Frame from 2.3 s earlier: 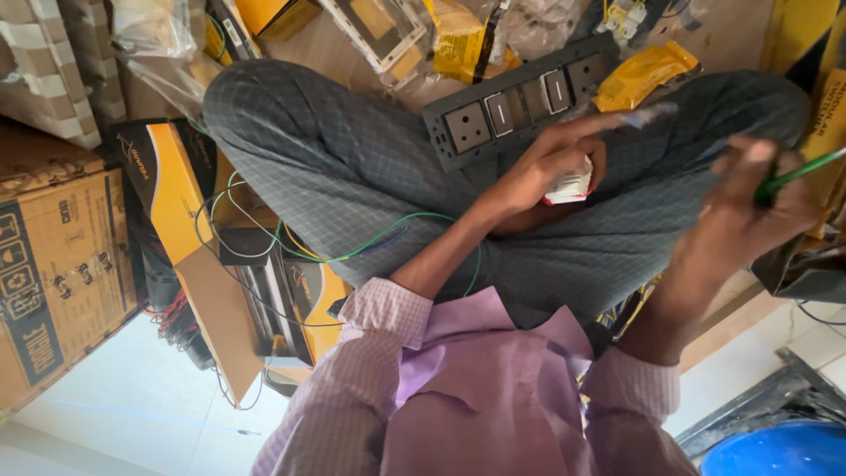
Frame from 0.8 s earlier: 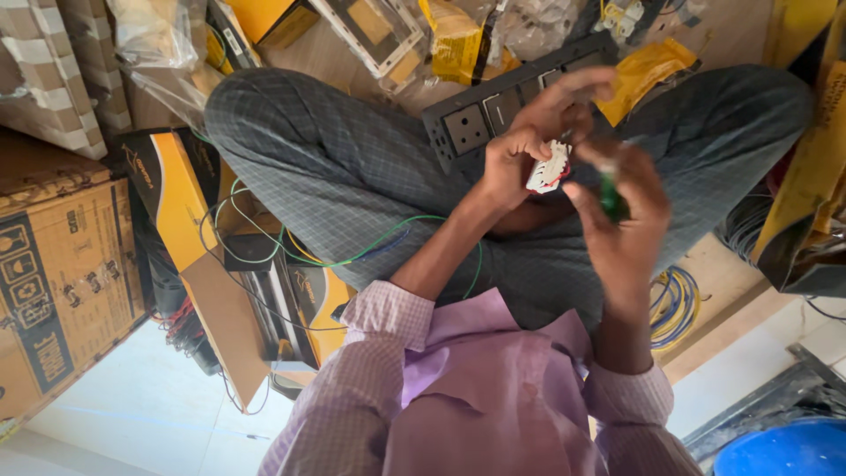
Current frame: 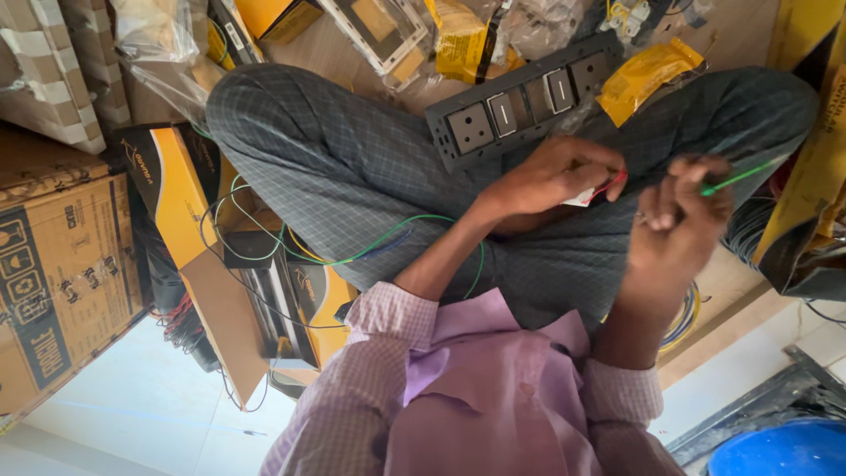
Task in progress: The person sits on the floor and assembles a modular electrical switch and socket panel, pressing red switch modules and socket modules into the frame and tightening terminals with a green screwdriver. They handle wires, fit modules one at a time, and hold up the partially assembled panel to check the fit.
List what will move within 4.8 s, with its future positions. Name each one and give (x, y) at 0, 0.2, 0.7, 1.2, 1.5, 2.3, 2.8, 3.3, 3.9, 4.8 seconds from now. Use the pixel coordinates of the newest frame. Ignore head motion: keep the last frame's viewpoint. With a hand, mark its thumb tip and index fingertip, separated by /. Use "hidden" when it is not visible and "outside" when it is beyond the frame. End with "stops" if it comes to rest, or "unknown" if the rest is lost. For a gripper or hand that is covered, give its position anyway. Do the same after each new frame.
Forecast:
green screwdriver: (738, 177) (744, 175) (656, 175) (673, 181) (686, 188) (720, 180) (841, 204) outside (764, 166) (704, 169)
red and white module with red wire: (587, 194) (598, 200) (596, 169) (561, 141) (541, 126) (561, 139) (573, 146) (572, 152) (583, 165) (544, 168)
left hand: (604, 180)/(609, 194) (613, 192)/(610, 205) (609, 169)/(605, 160) (598, 129)/(597, 123) (530, 80)/(537, 85) (562, 98)/(561, 96) (570, 100)/(572, 98) (576, 115)/(581, 114) (589, 123)/(591, 120) (571, 166)/(578, 155)
right hand: (675, 181)/(693, 176) (709, 187)/(724, 180) (631, 186)/(636, 179) (648, 190)/(646, 186) (635, 190)/(645, 182) (679, 157)/(671, 162) (798, 193)/(776, 173) outside (696, 166)/(713, 168) (658, 170)/(668, 171)

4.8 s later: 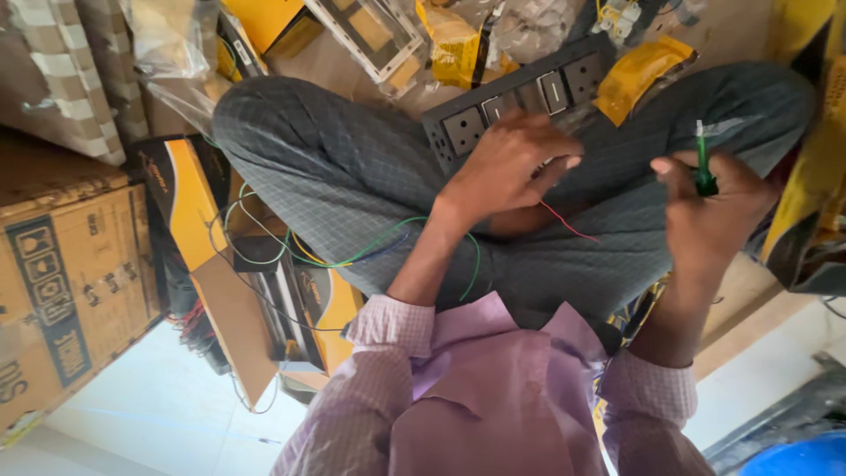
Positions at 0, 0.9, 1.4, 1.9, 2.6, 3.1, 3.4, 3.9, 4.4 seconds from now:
green screwdriver: (703, 165) (635, 203) (592, 226) stops
red and white module with red wire: (542, 169) (566, 172) (590, 179) (634, 94) (634, 39) (602, 137) (611, 141) (604, 91) (604, 98)
left hand: (569, 166)/(575, 156) (535, 158)/(548, 142) (521, 112)/(519, 87) (524, 65)/(517, 49) (534, 66)/(529, 63) (535, 125)/(566, 66) (538, 121)/(563, 104) (516, 80)/(532, 63) (538, 77)/(525, 66)
right hand: (660, 169)/(671, 169) (554, 196)/(581, 163) (591, 183)/(615, 165) (643, 93)/(657, 65) (641, 38)/(653, 24) (613, 140)/(633, 120) (619, 143)/(638, 128) (613, 89)/(630, 75) (604, 98)/(626, 84)

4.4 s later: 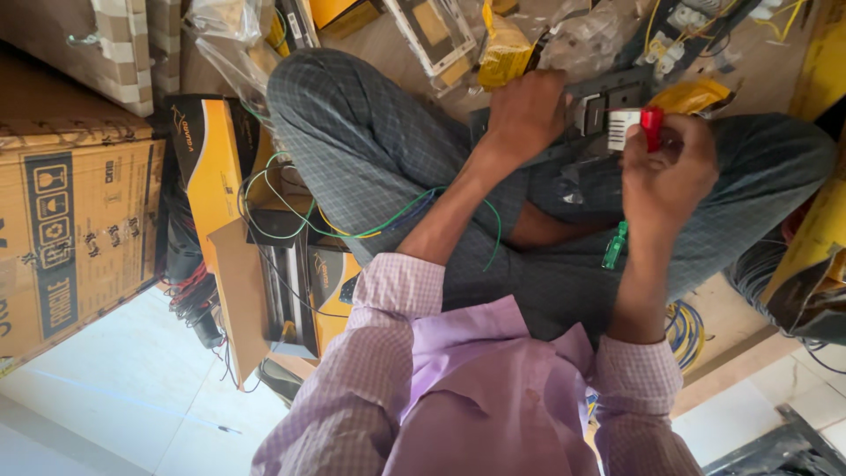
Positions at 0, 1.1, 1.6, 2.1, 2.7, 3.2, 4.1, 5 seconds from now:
red and white module with red wire: (633, 130) (643, 122) (673, 126) (611, 142) (601, 127) (610, 123) (600, 131) (615, 128)
grey switch and socket panel: (579, 112) (594, 114) (599, 115) (605, 107) (619, 105) (636, 109) (623, 112) (615, 126)
left hand: (568, 101)/(558, 89) (571, 112)/(583, 77) (583, 137)/(591, 72) (570, 124)/(596, 75) (592, 117)/(595, 86) (614, 122)/(606, 76) (604, 125)/(588, 103) (570, 157)/(578, 83)
right hand: (633, 129)/(656, 119) (632, 137)/(664, 130) (659, 136)/(698, 132) (610, 144)/(636, 135) (586, 140)/(615, 133) (615, 138)/(635, 125) (603, 150)/(624, 130) (607, 165)/(612, 161)

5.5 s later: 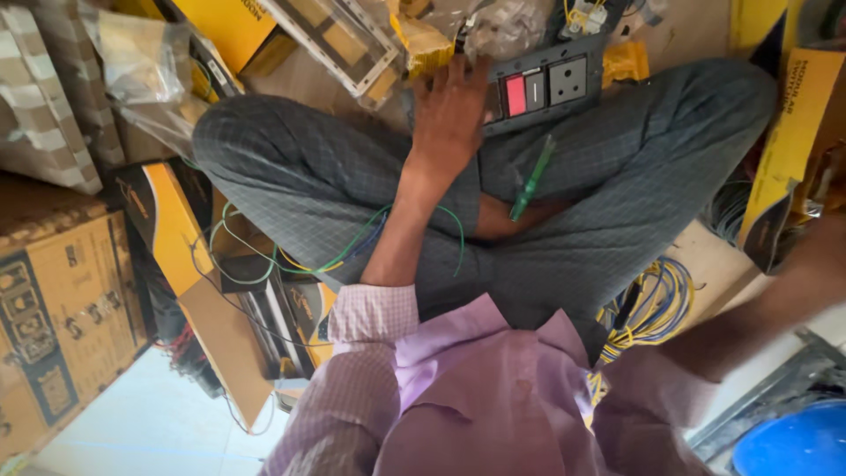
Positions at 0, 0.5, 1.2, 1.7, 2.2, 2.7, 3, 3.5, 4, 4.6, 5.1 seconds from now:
green screwdriver: (533, 180) (533, 180) (533, 180) (533, 180) (533, 180) (533, 180) (533, 180) (533, 180) (533, 180) (564, 147) (542, 148)
red and white module: hidden hidden hidden (527, 131) (519, 102) (523, 116) (600, 90) (577, 88) (505, 51) (501, 53) (530, 67)
grey switch and socket panel: (518, 93) (501, 88) stops
yellow module wrapper: hidden hidden (541, 126) (510, 145) (512, 130) (507, 135) (415, 47) (428, 67) stops
yellow and black cardboard box: (796, 165) (758, 180) (735, 288) stops
left hand: (485, 116)/(485, 58) (551, 111)/(549, 60) (564, 134)/(546, 122) (527, 100)/(528, 111) (506, 56)/(528, 57) (513, 59)/(533, 60) (424, 35)/(390, 16) (570, 121)/(575, 49) (505, 53)/(511, 13) (502, 48)/(514, 23) (507, 61)/(539, 37)
right hand: (817, 188)/(810, 181) (749, 192)/(761, 177) (562, 131)/(573, 147) (532, 170)/(527, 168) (552, 127)/(560, 110) (525, 122)/(541, 97) (613, 108)/(612, 91) (594, 109)/(585, 92) (504, 187)/(518, 158) (555, 142)/(567, 130) (547, 142)/(551, 107)

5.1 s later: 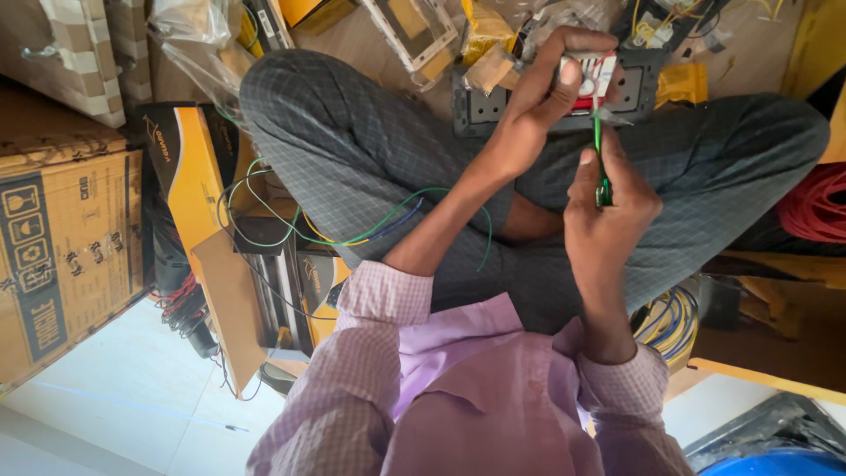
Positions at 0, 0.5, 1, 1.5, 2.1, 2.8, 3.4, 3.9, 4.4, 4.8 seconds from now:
green screwdriver: (600, 156) (602, 126) (594, 132) (641, 144) (636, 146) (657, 124) (614, 132) (663, 137) (734, 121) (736, 108)
red and white module: (591, 75) (591, 89) (587, 99) (597, 109) (600, 119) (565, 130) (552, 123) (567, 132) (584, 154) (583, 125)
left hand: (571, 65)/(604, 47) (568, 66)/(606, 57) (588, 66)/(602, 81) (587, 74)/(600, 90) (600, 90)/(589, 95) (555, 53)/(571, 102) (526, 52)/(567, 81) (598, 133)/(611, 62) (572, 148)/(627, 87) (601, 110)/(617, 99)
right hand: (591, 154)/(602, 119) (592, 138)/(571, 151) (590, 147)/(570, 157) (589, 134)/(619, 132) (602, 134)/(613, 137) (606, 112)/(608, 118) (567, 138)/(577, 125) (601, 118)/(608, 122) (676, 113)/(666, 118) (656, 111)/(647, 121)

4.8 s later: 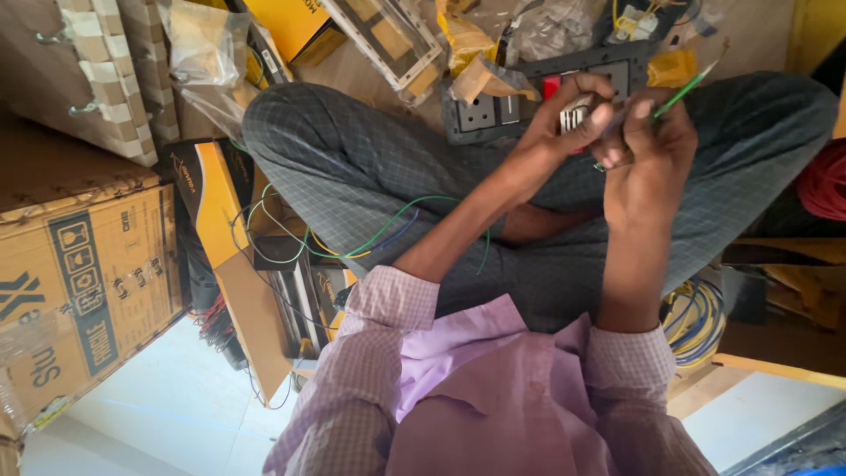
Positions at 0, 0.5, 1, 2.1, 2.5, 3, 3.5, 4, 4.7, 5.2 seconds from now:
green screwdriver: (677, 97) (635, 158) (721, 138) (599, 172) (602, 134) (615, 142) (627, 175) (607, 164) (599, 151) (578, 144)
red and white module: (576, 123) (548, 118) (554, 108) (560, 118) (576, 135) (572, 134) (571, 129) (570, 128) (558, 134) (550, 127)
clear plastic film: (613, 128) (697, 125) (668, 169) (569, 150) (573, 153) (575, 166) (574, 164) (571, 155) hidden hidden
left hand: (592, 107)/(609, 94) (521, 82)/(564, 99) (532, 103)/(581, 76) (538, 62)/(592, 41) (584, 73)/(618, 90) (577, 71)/(612, 99) (557, 66)/(603, 97) (568, 70)/(596, 106) (568, 69)/(579, 120) (534, 68)/(562, 108)
right hand: (645, 102)/(638, 113) (681, 118)/(683, 108) (677, 155)/(672, 148) (569, 125)/(578, 107) (592, 129)/(594, 122) (584, 138)/(586, 131) (585, 140)/(613, 117) (585, 139)/(588, 112) (578, 137)/(578, 131) (559, 139)/(565, 130)

